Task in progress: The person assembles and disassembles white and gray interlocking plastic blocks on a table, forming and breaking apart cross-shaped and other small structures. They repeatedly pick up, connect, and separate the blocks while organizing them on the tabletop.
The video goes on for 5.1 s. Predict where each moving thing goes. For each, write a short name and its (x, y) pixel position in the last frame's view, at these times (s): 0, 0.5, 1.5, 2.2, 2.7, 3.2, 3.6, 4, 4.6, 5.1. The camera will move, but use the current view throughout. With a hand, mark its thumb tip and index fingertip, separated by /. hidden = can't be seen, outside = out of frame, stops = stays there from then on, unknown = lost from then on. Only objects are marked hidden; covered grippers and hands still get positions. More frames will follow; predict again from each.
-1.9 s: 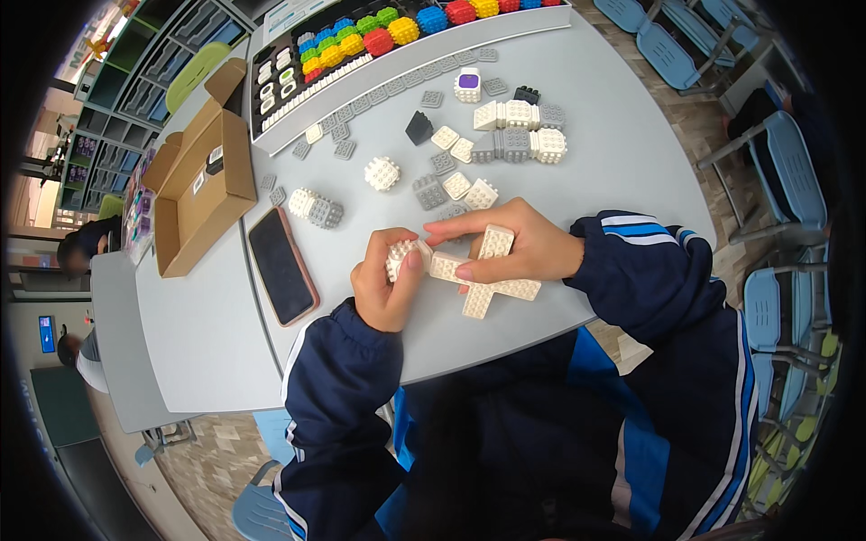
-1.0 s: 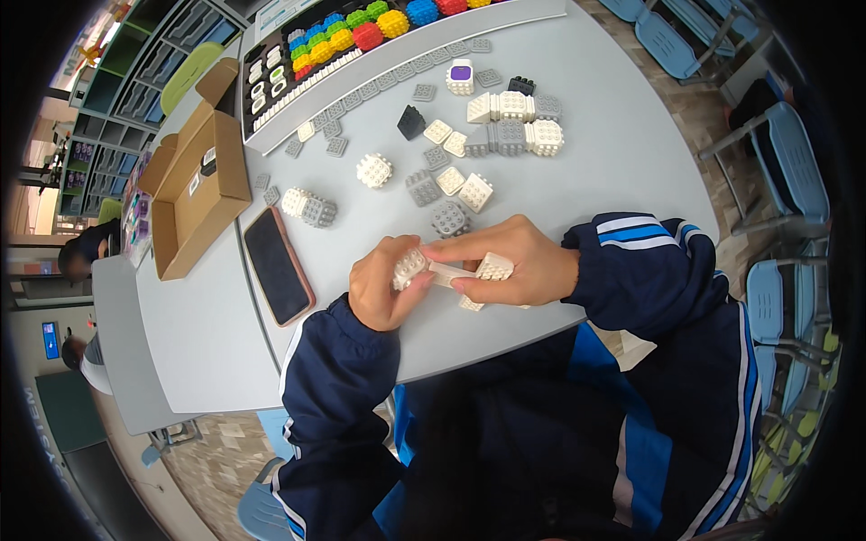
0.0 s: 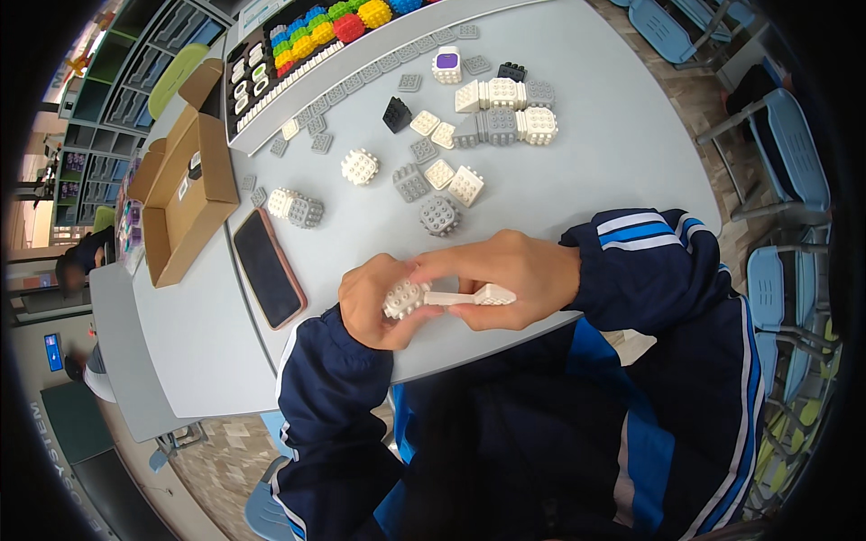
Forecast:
white cross-shaped plate: (476, 296) (482, 309) (486, 274) (503, 322) (490, 309) (490, 306) (489, 288) (490, 251) (468, 195) (587, 41)
white studded cube: (402, 299) (407, 304) (398, 305) (428, 318) (423, 285) (415, 280) (371, 253) (382, 217) (371, 219) hidden
small white connector plate: hidden hidden (421, 289) (452, 302) (446, 280) (444, 282) (437, 257) (450, 204) hidden hidden
left hand: (445, 310)/(410, 267) (446, 310)/(412, 271) (439, 335)/(397, 266) (456, 324)/(441, 285) (438, 281)/(444, 268) (425, 274)/(438, 263) (384, 245)/(385, 227) (394, 227)/(385, 190) (402, 227)/(362, 176) (463, 212)/(439, 141)
right hand: (465, 312)/(413, 270) (463, 324)/(429, 304) (446, 302)/(424, 265) (461, 329)/(453, 316) (450, 297)/(440, 295) (456, 292)/(436, 291) (439, 259)/(421, 271) (457, 205)/(424, 179) (485, 191)/(440, 135) (587, 43)/(600, 26)

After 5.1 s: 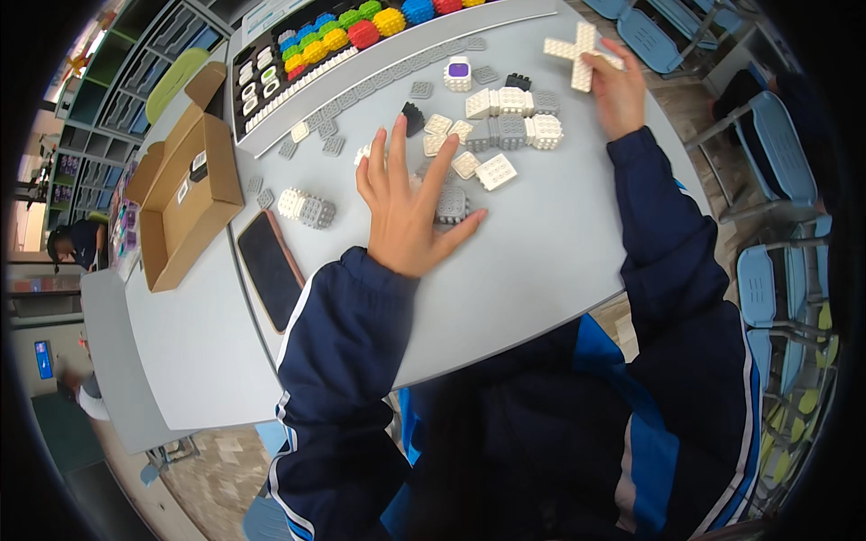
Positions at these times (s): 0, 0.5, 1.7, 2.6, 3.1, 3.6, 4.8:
white cross-shaped plate: (583, 54) (568, 49) outside outside hidden hidden hidden
gray studded cube: (509, 131) (509, 131) (509, 131) (509, 131) (509, 131) (507, 125) (447, 245)
white studded cube: (545, 131) (545, 131) (545, 131) (545, 131) (545, 131) (538, 131) (478, 247)
gray wedge block: (478, 135) (478, 135) (478, 135) (478, 135) (478, 135) (478, 135) (419, 244)
gray studded cube: (452, 204) (431, 159) hidden hidden (420, 165) stops
left hand: (472, 214)/(452, 145) (444, 165)/(427, 127) (453, 184)/(435, 143) (453, 184)/(431, 130) (442, 194)/(412, 132) (418, 226)/(413, 197) (396, 221)/(412, 237)
right hand: (584, 56)/(596, 39) (569, 39)/(574, 28) outside outside (533, 95)/(529, 75) (508, 141)/(502, 113) (447, 274)/(418, 224)

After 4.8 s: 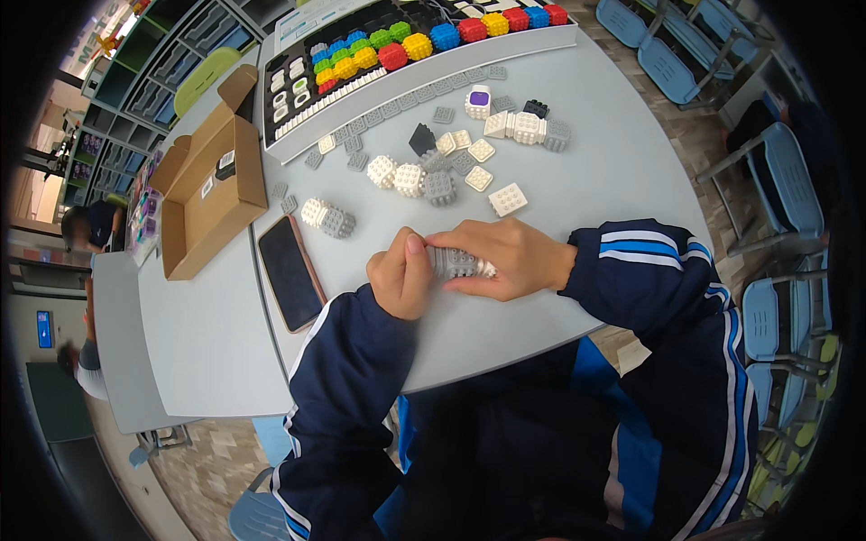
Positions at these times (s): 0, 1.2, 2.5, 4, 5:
gray studded cube: (457, 264) (465, 256) (464, 227) (461, 234) (457, 263)
white studded cube: (486, 268) (497, 252) (497, 227) (499, 231) (495, 248)
gray wedge block: (432, 261) (436, 258) (420, 213) stops
small gray connector plate: hidden (449, 256) (449, 224) (432, 228) (457, 208)
left hand: (412, 239)/(425, 254) (418, 226)/(432, 255) (432, 235)/(412, 213) (434, 237)/(421, 217) (475, 292)/(450, 220)
right hand: (455, 291)/(432, 243) (467, 280)/(438, 241) (462, 259)/(452, 212) (464, 260)/(453, 214) (472, 283)/(453, 228)

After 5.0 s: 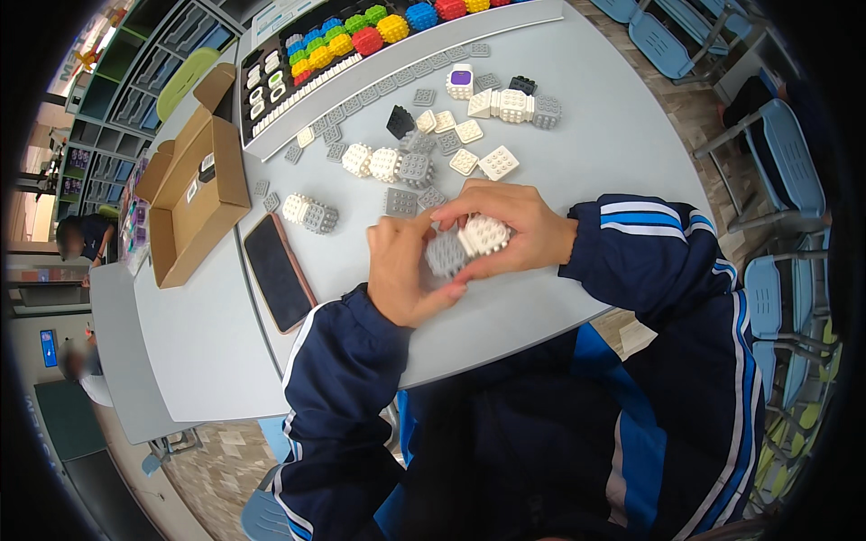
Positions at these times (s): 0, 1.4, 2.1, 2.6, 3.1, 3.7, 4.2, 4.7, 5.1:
gray studded cube: (445, 253) (434, 259) (434, 264) (433, 262) (422, 261) (417, 206) (382, 193) stops
white studded cube: (484, 235) (475, 237) (475, 243) (474, 241) (481, 225) (495, 167) (471, 234) (464, 247) (464, 229)
small white connector plate: hidden (454, 248) (454, 255) (454, 254) (465, 243) (471, 166) (448, 241) (439, 253) (423, 246)
left hand: (467, 282)/(437, 207) (449, 270)/(441, 235) (446, 272)/(444, 240) (441, 268)/(442, 241) (417, 260)/(431, 236) (423, 227)/(406, 186) (462, 269)/(434, 219) (457, 263)/(439, 246) (429, 246)/(436, 244)
right hand: (463, 273)/(439, 216) (456, 269)/(459, 242) (465, 279)/(465, 246) (467, 276)/(464, 247) (470, 238)/(473, 232) (477, 173)/(468, 160) (471, 274)/(446, 210) (450, 283)/(443, 243) (455, 263)/(445, 218)

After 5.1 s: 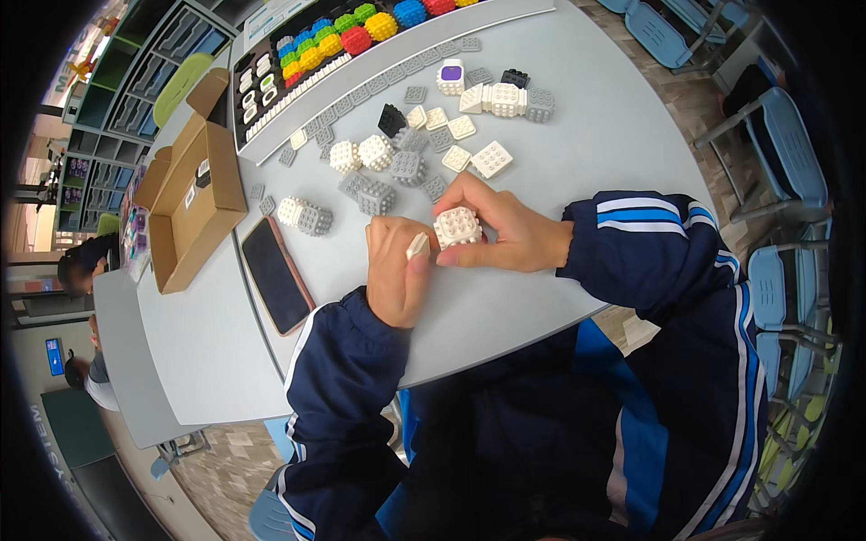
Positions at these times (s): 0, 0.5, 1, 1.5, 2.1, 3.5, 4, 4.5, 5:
white studded cube: (457, 227) (452, 174) (444, 168) stops
small white connector plate: (417, 246) (409, 223) (402, 203) stops
gray studded cube: (540, 104) (540, 104) (540, 104) (524, 102) (477, 230) (490, 250) (494, 186) (484, 216) (482, 277)
white studded cube: (505, 100) (505, 100) (505, 100) (491, 98) (438, 248) (440, 266) (452, 242) (445, 243) (448, 222)
white wedge block: (472, 99) (472, 99) (472, 99) (457, 98) (408, 267) (406, 270) (424, 258) (429, 254) (425, 247)
small white connector plate: hidden hidden hidden hidden (461, 237) (466, 261) (470, 187) (461, 221) (458, 281)
left hand: (422, 246)/(430, 243) (410, 226)/(425, 204) (399, 233)/(422, 208) (406, 228)/(412, 207) (463, 277)/(432, 227) (431, 260)/(447, 249) (463, 259)/(448, 225) (459, 257)/(442, 220) (487, 305)/(449, 260)
right hand: (449, 262)/(439, 217) (457, 199)/(436, 162) (498, 114)/(496, 80) (503, 114)/(506, 87) (466, 266)/(445, 216) (481, 291)/(487, 278) (473, 217)/(460, 190) (470, 264)/(474, 211) (478, 321)/(482, 259)

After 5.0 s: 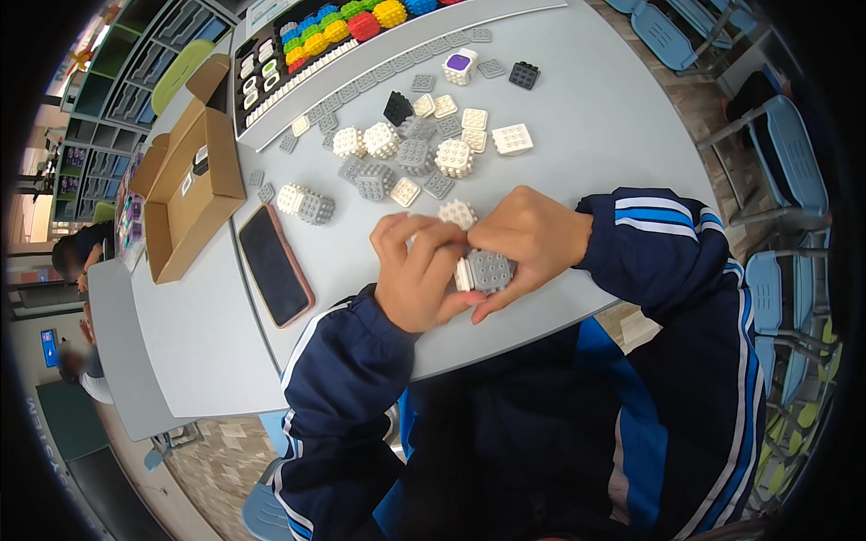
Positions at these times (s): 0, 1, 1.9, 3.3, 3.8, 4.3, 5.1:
gray studded cube: (490, 270) (500, 123) (477, 123) (483, 86) stops
white studded cube: (457, 216) (457, 216) (459, 213) (476, 272) (476, 125) (439, 108) (439, 108)
white wedge block: (430, 239) (422, 224) (431, 227) (438, 270) (427, 227) (430, 215) (460, 246)
small white connector plate: (464, 275) (398, 191) (414, 186) stops
left hand: (492, 299)/(455, 252) (398, 204)/(387, 187) (449, 240)/(438, 201) (426, 254)/(427, 236) (430, 221)/(425, 199) (421, 212)/(433, 192) (470, 251)/(448, 213)
right hand: (483, 316)/(489, 253) (482, 150)/(486, 105) (489, 141)/(473, 103) (479, 283)/(475, 276) (481, 155)/(471, 104) (477, 178)/(461, 137) (480, 268)/(478, 240)

